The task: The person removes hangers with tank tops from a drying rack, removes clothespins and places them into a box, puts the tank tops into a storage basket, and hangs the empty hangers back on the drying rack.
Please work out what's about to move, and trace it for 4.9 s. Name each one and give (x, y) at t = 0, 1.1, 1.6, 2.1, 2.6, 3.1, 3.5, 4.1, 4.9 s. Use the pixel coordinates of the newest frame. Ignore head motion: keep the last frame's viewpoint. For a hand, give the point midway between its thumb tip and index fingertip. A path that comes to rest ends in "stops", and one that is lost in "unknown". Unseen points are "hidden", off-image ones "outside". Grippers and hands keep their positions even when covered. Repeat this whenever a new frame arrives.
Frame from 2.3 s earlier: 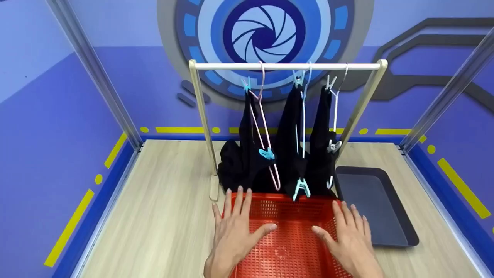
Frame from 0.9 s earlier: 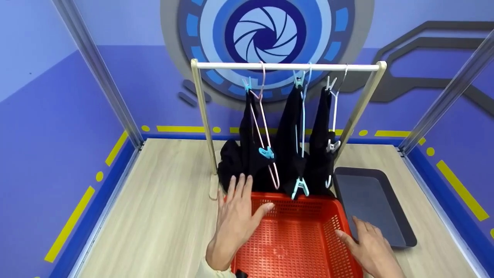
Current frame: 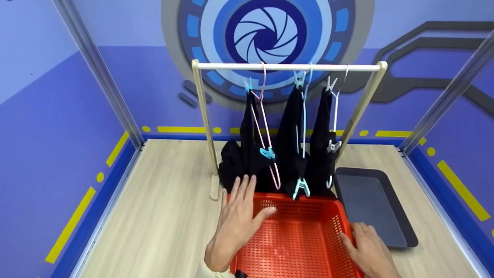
pink hanger: (263, 117) (263, 117) (263, 117) (260, 116) (259, 114) (256, 112) (255, 109) (252, 105) (241, 102)
black tank top: (249, 158) (249, 158) (249, 158) (248, 149) (255, 150) (257, 154) (253, 156) (250, 157) (247, 157)
blue clothespin: (248, 85) (248, 85) (248, 85) (254, 85) (261, 85) (268, 86) (274, 88) stops
blue clothespin: (267, 153) (267, 153) (267, 153) (258, 153) (247, 152) (238, 149) (229, 146) (224, 143) (211, 141)
left hand: (267, 193) (269, 177) (277, 169) (266, 167) (256, 164) (248, 164) (238, 161) (229, 156) (216, 156)

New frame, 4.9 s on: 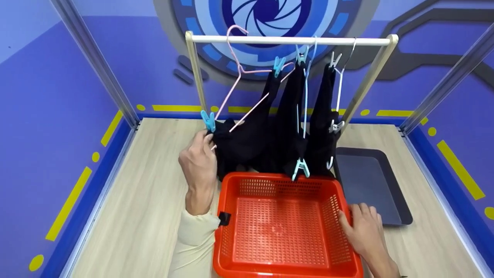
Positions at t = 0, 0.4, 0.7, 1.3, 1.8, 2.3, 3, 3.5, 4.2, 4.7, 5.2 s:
pink hanger: (239, 79) (232, 79) (229, 82) (219, 92) (212, 100) (211, 103) (206, 115) (200, 127) (193, 146) (195, 159) (206, 173)
black tank top: (245, 137) (242, 137) (240, 138) (236, 148) (233, 154) (231, 154) (227, 158) (226, 161) (220, 164) (220, 170) (222, 175)
blue clothespin: (278, 66) (275, 65) (275, 68) (270, 77) (265, 85) (265, 88) (265, 102) (261, 116) (256, 141) (256, 160) (263, 180)
blue clothespin: (208, 120) (197, 125) (192, 131) (179, 142) (172, 151) (169, 154) (159, 163) (150, 171) (141, 186) (139, 194) (150, 201)
left hand: (214, 136) (202, 140) (197, 145) (184, 155) (177, 163) (173, 164) (164, 173) (155, 181) (146, 195) (144, 202) (153, 210)

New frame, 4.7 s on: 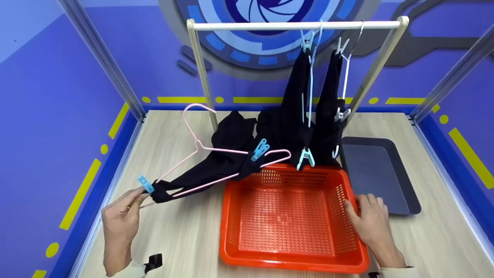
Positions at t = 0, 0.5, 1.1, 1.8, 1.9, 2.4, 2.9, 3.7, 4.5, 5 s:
pink hanger: (199, 149) (211, 163) (240, 167) (271, 167) (275, 166) (287, 163) (291, 167) (289, 173) (291, 179) (292, 179)
black tank top: (225, 160) (226, 165) (231, 167) (242, 165) (243, 164) (246, 161) stops
blue clothespin: (260, 150) (268, 170) (292, 178) (321, 181) (324, 181) (335, 179) (337, 183) (336, 187) stops
blue clothespin: (146, 184) (157, 191) (182, 189) (213, 188) (217, 187) (230, 183) (236, 185) (236, 191) (238, 197) (238, 196)
left hand: (151, 192) (160, 199) (184, 195) (210, 188) (213, 188) (226, 184) (232, 186) (234, 189) stops

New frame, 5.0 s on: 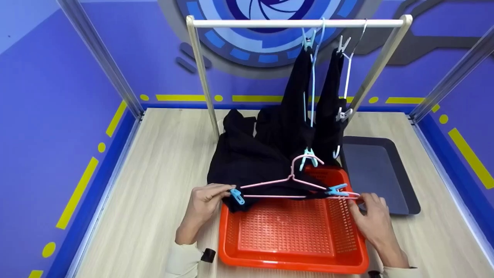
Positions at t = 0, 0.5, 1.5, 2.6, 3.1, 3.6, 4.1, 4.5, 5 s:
blue clothespin: (337, 191) (338, 190) (337, 191) (356, 181) (373, 178) (376, 176) (376, 182) (373, 187) (370, 189)
right hand: (354, 203) (355, 190) (345, 195) (367, 185) (380, 181) (380, 177) (376, 182) (373, 187) (372, 190)

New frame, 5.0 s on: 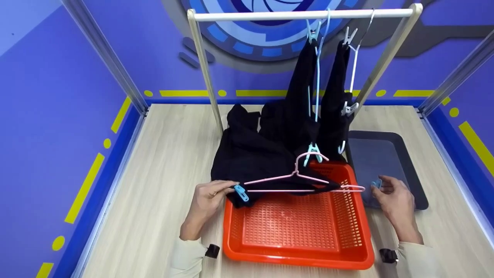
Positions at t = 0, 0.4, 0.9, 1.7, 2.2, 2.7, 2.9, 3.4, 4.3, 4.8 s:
blue clothespin: (376, 184) (374, 186) (372, 187) (369, 187) (370, 189) (370, 188) (372, 188) (367, 196) stops
right hand: (378, 185) (376, 188) (373, 189) (371, 189) (370, 190) (370, 191) (372, 189) (375, 179) (364, 175) (342, 185)

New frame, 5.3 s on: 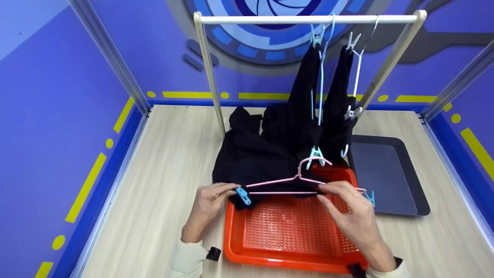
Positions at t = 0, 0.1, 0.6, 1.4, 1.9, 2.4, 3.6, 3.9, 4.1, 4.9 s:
right hand: (322, 195) (318, 195) (299, 198) (280, 201) (265, 202) (256, 202) (245, 197) stops

